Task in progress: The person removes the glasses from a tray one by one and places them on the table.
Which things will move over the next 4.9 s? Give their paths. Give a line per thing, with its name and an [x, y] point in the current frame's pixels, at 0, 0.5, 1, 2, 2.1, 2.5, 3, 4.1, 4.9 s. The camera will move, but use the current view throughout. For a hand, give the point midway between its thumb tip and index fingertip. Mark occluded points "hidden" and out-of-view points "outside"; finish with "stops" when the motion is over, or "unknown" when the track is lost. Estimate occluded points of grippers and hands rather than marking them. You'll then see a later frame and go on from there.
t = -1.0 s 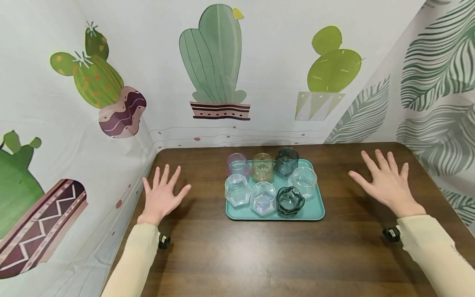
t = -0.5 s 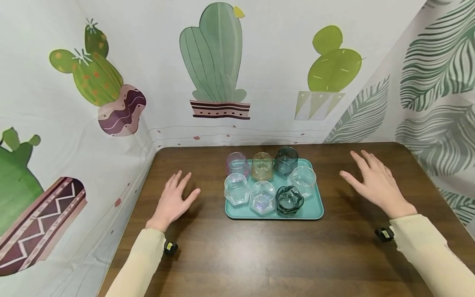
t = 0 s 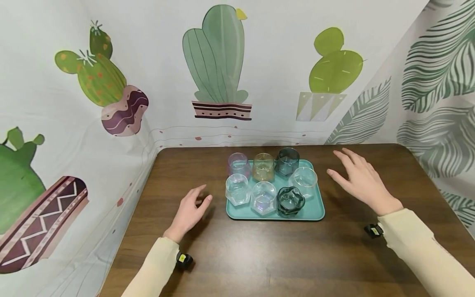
pink-purple glass: [238, 164] [238, 164] [238, 164] [238, 164] [238, 164] [238, 164] [238, 164] [238, 164] [241, 150]
left hand: [209, 192] [220, 197] [225, 199] [228, 205] stops
right hand: [334, 161] [316, 156] [298, 147] [260, 145] [258, 146] [250, 151] [242, 160] [236, 165] [239, 147]

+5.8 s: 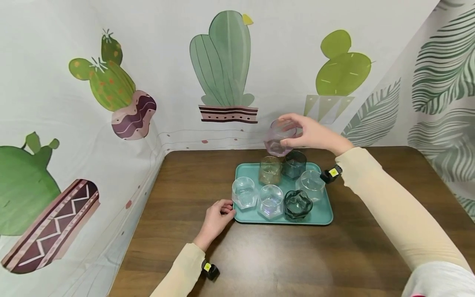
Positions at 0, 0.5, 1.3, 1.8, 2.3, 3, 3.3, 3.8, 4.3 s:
pink-purple glass: [281, 138] [307, 136] [335, 142] [338, 147] [337, 151] stops
right hand: [281, 131] [311, 129] [339, 136] [342, 142] [342, 146] [342, 146] [343, 146] [345, 138] [328, 142]

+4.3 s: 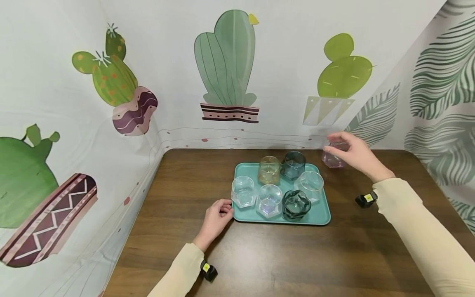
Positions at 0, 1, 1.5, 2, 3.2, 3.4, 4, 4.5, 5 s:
amber glass: [269, 170] [269, 170] [269, 170] [269, 170] [269, 156] [271, 153] [290, 150] [314, 148] [337, 148]
right hand: [328, 143] [288, 155] [273, 159] [269, 166] [270, 152] [273, 149] [291, 145] [316, 143] [340, 142]

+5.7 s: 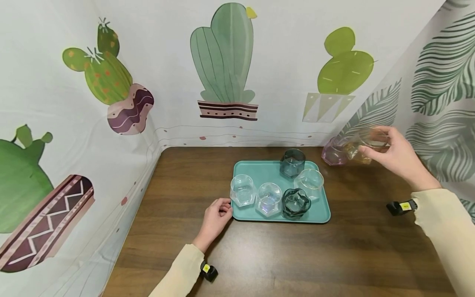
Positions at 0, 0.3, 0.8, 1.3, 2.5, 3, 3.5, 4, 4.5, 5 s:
right hand: [370, 139] [379, 137] [381, 140] [370, 142] [380, 139] [366, 142] [326, 151] [298, 156] [294, 158] [296, 152]

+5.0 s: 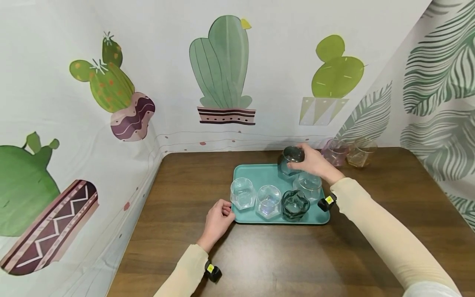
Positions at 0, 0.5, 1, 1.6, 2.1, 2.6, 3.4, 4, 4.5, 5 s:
smoky gray glass: [291, 162] [298, 152] [318, 150] [344, 151] [374, 154] [406, 154] [392, 153] [386, 152] [385, 152] [382, 151]
right hand: [293, 155] [302, 146] [322, 144] [351, 145] [385, 147] [421, 146] [406, 147] [399, 146] [403, 144] [399, 141]

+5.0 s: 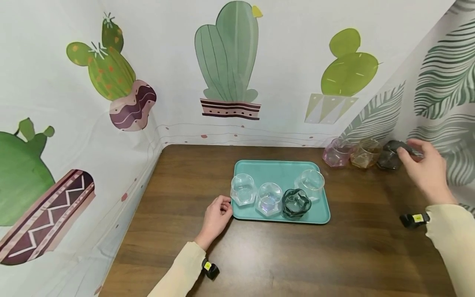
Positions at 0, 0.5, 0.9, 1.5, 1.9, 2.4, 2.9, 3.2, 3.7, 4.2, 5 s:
clear hexagonal glass: [243, 189] [243, 189] [243, 189] [243, 189] [243, 189] [243, 189] [243, 189] [243, 189] [241, 189] [239, 182] [259, 175]
right hand: [407, 144] [370, 150] [339, 159] [297, 174] [272, 183] [249, 183] [244, 185] [243, 185] [240, 186] [239, 181] [259, 173]

